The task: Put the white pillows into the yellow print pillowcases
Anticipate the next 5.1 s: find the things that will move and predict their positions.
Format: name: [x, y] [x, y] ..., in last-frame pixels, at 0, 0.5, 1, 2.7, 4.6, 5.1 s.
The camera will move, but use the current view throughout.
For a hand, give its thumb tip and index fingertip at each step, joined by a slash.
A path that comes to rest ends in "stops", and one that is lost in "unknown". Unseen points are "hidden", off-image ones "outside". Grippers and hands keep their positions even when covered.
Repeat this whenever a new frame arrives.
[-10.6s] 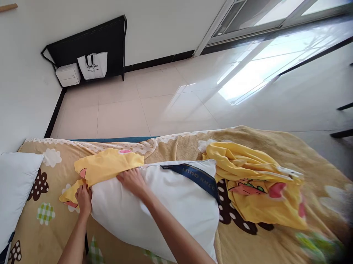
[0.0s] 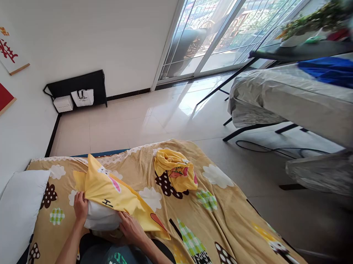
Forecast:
white pillow with navy band: [103, 213] [116, 210] [116, 198] [122, 192] [104, 206] [104, 203]
yellow bunny-print pillowcase: [116, 197] [113, 188] [119, 192] [124, 196] [105, 199] [105, 197]
left hand: [83, 196]/[86, 190] [98, 201]/[101, 197] [88, 191]/[91, 191] unknown
right hand: [121, 220]/[118, 216] [131, 196]/[125, 191] [146, 193]/[141, 192] [147, 183]/[144, 184] [131, 189]/[130, 190] [129, 182]/[130, 186]

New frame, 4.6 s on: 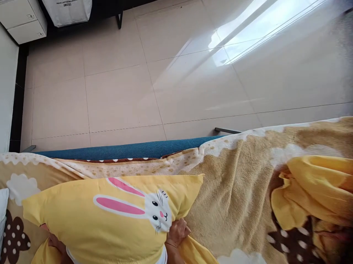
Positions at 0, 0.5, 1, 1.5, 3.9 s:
white pillow with navy band: [113, 238] [114, 242] [116, 228] [116, 228] [107, 246]
yellow bunny-print pillowcase: [113, 219] [114, 220] [115, 203] [115, 203] [107, 225]
tan patterned blanket: [232, 213] [232, 213] [232, 213] outside hidden
right hand: [168, 218]/[169, 224] [169, 212]/[173, 223] [173, 172]/[168, 162] [154, 148]/[153, 147] outside

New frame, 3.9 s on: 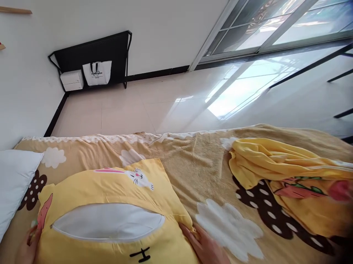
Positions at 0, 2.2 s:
white pillow with navy band: [109, 222] [88, 226]
yellow bunny-print pillowcase: [110, 213] [111, 235]
left hand: [33, 227]/[34, 227] [124, 245]/[128, 225]
right hand: [181, 221]/[183, 224] [154, 161]/[154, 164]

